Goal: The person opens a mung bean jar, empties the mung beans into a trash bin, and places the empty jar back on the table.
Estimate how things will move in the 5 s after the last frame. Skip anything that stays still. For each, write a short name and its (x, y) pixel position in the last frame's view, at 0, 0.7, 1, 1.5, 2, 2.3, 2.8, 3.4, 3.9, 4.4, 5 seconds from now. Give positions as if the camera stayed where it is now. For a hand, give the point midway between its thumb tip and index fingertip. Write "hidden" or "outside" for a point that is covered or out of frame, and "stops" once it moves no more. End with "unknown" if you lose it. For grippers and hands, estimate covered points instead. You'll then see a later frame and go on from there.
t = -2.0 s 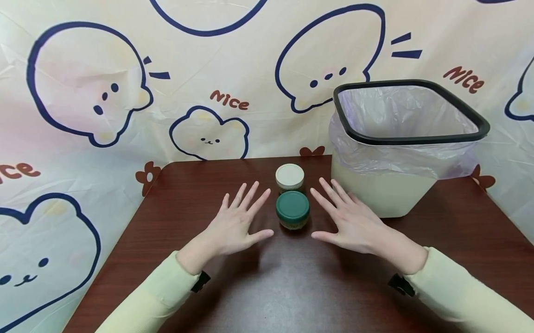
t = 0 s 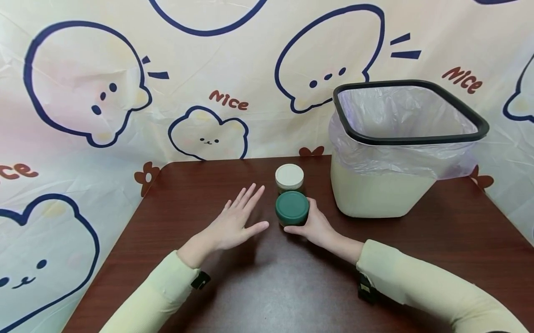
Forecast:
clear jar of mung beans: (292, 217) (297, 211) (302, 205) (313, 190) (318, 193) (318, 195) (317, 198) stops
green jar lid: (292, 205) (296, 200) (302, 195) (311, 180) (313, 184) (310, 186) (308, 190) stops
right hand: (289, 212) (292, 206) (298, 201) (307, 187) (310, 190) (309, 193) (309, 198) stops

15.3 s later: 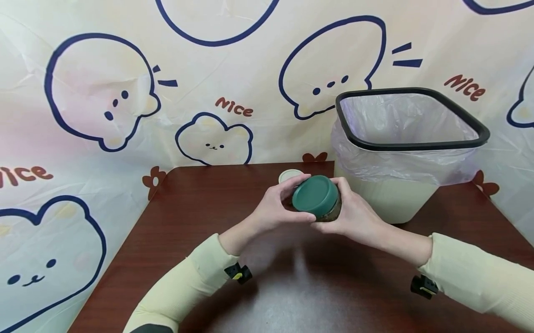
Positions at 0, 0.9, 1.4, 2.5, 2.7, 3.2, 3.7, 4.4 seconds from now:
green jar lid: (315, 195) (314, 198) (316, 194) (316, 195) (315, 195) (307, 188) (282, 193) (267, 215)
left hand: (307, 195) (307, 197) (310, 194) (310, 193) (310, 193) (303, 187) (277, 191) (265, 212)

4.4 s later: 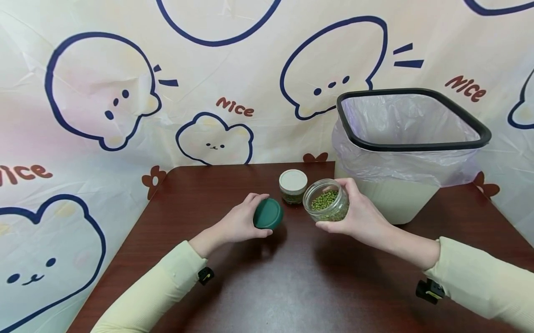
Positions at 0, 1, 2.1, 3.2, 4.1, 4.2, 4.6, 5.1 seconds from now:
clear jar of mung beans: (326, 201) (325, 201) (330, 197) (355, 176) (411, 109) (418, 100) (432, 79) (427, 59)
green jar lid: (268, 215) (259, 226) stops
left hand: (265, 212) (257, 226) (261, 221) (301, 175) (337, 148) (342, 148) (358, 151) (370, 152)
right hand: (319, 203) (319, 204) (323, 200) (346, 178) (400, 108) (407, 99) (426, 76) (423, 56)

